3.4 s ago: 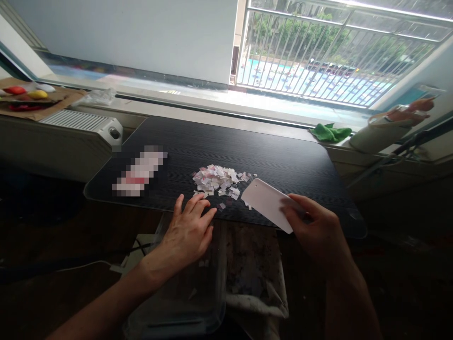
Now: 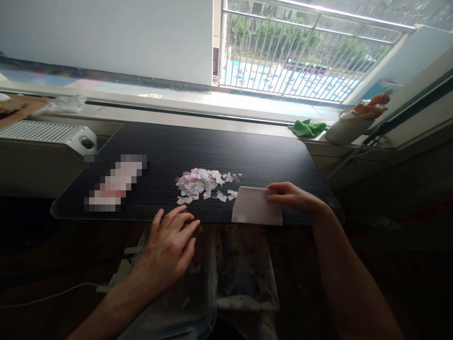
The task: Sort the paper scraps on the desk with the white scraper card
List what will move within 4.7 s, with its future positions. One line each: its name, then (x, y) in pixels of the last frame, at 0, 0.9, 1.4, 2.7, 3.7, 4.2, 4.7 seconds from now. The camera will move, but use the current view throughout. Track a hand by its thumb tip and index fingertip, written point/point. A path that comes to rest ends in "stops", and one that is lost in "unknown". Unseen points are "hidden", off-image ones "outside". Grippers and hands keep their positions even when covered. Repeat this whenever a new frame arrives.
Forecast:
white scraper card: (257, 206) (267, 196) (253, 189) (264, 193) (274, 202) (267, 205) (269, 216)
left hand: (188, 236)/(199, 224) (196, 233)/(207, 223) (217, 225)/(226, 214) (218, 219)/(227, 207) (220, 222)/(229, 212) (231, 234)/(239, 221) (232, 243)/(241, 228)
right hand: (267, 200)/(263, 201) (277, 190)/(273, 190) (267, 186)/(262, 183) (273, 188)/(269, 189) (288, 197)/(282, 195) (278, 202)/(276, 202) (279, 211)/(276, 211)

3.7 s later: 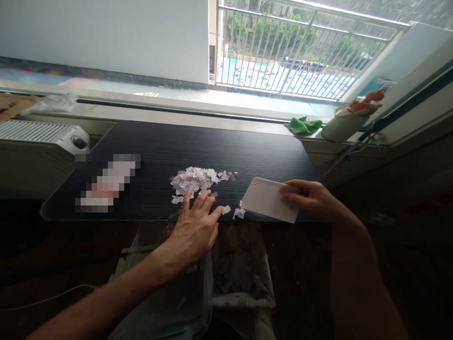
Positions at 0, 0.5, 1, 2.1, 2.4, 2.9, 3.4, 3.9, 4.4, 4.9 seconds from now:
white scraper card: (270, 199) (263, 202) (265, 213) (245, 201) (263, 219) (255, 192) (223, 206) (209, 226) (223, 200) (219, 200)
left hand: (216, 221)/(224, 210) (227, 232)/(235, 219) (228, 240)/(236, 226) (221, 233)/(226, 215) (220, 246)/(228, 232) (182, 229)/(189, 216) (177, 230)/(186, 216) (161, 234)/(174, 221) (164, 233)/(178, 218) (167, 231)/(180, 215)
right hand: (283, 194)/(278, 192) (274, 199)/(272, 199) (275, 208)/(271, 208) (255, 197)/(252, 198) (272, 214)/(267, 213) (267, 191)/(264, 187) (235, 201)/(230, 198) (222, 218)/(216, 215) (236, 197)/(232, 192) (233, 198)/(229, 192)

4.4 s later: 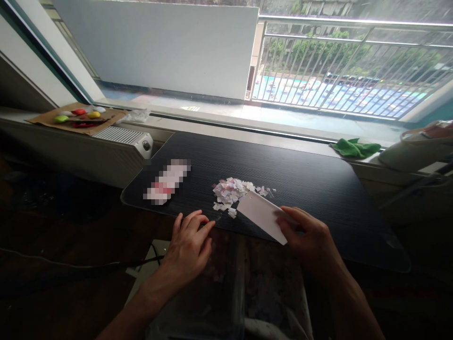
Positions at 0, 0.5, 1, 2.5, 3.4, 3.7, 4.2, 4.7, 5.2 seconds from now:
white scraper card: (263, 216) (259, 215) (271, 216) (266, 221) (296, 207) (284, 214) (301, 251) (285, 223) (256, 212)
left hand: (204, 236)/(216, 224) (208, 234)/(219, 222) (220, 229)/(231, 219) (218, 228)/(227, 218) (235, 236)/(245, 225) (251, 242)/(255, 225) (261, 271)/(268, 253) (213, 233)/(221, 221) (210, 221)/(216, 210)
right hand: (278, 216)/(273, 210) (276, 216)/(270, 209) (284, 218)/(279, 209) (288, 223)/(282, 214) (312, 208)/(306, 206) (300, 213)/(294, 213) (312, 245)/(303, 244) (304, 231)/(296, 224) (269, 213)/(262, 206)

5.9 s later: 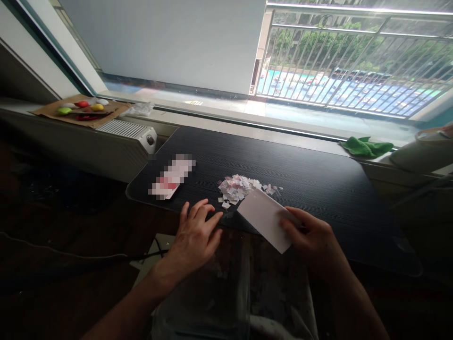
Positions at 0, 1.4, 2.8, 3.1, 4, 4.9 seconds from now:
white scraper card: (265, 218) (269, 222) (286, 224) (277, 225) (312, 212) (294, 224)
left hand: (216, 228)/(223, 216) (208, 228)/(218, 216) (224, 229)/(229, 217) (222, 229)/(228, 217) (233, 234)/(240, 221) (258, 252)/(269, 236)
right hand: (280, 218)/(275, 211) (283, 222)/(277, 215) (308, 227)/(300, 222) (296, 228)/(287, 221) (334, 219)/(328, 216) (309, 221)/(306, 223)

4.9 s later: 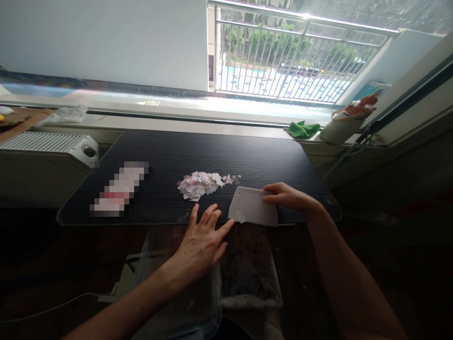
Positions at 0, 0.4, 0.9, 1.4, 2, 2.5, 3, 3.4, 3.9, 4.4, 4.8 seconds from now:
white scraper card: (253, 206) (263, 226) (236, 190) (229, 205) (235, 207) (232, 216) (255, 226) (279, 232) (221, 216) (225, 220) (227, 209)
left hand: (225, 240)/(233, 222) (217, 255)/(226, 238) (189, 244)/(199, 227) (184, 238)/(193, 221) (197, 227)/(203, 213) (199, 229)/(204, 214) (223, 241)/(227, 223) (219, 244)/(226, 231) (180, 232)/(191, 220) (179, 234)/(191, 222) (177, 234)/(186, 220)
right hand: (263, 199)/(262, 202) (276, 223)/(270, 222) (247, 193)/(243, 188) (243, 205)/(237, 201) (247, 205)/(242, 201) (244, 211)/(241, 211) (266, 218)/(262, 218) (290, 231)/(285, 224) (234, 214)/(230, 207) (237, 215)/(232, 212) (239, 205)/(235, 200)

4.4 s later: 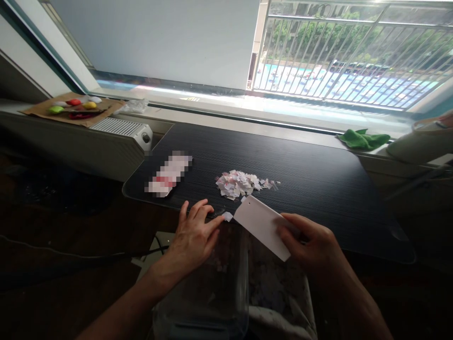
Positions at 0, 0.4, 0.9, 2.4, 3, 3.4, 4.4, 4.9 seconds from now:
white scraper card: (263, 226) (266, 215) (257, 221) (272, 223) (281, 203) (295, 216) (288, 214) (311, 223)
left hand: (213, 227)/(224, 219) (212, 227)/(220, 215) (209, 228)/(217, 217) (216, 224)/(224, 212) (220, 227)/(229, 216) (220, 227)/(229, 217) (231, 234)/(240, 224) (228, 235)/(239, 226)
right hand: (278, 224)/(270, 219) (281, 214)/(275, 207) (271, 222)/(265, 214) (291, 224)/(281, 218) (297, 200)/(291, 202) (308, 211)/(301, 211) (301, 208)/(294, 208) (327, 223)/(318, 220)

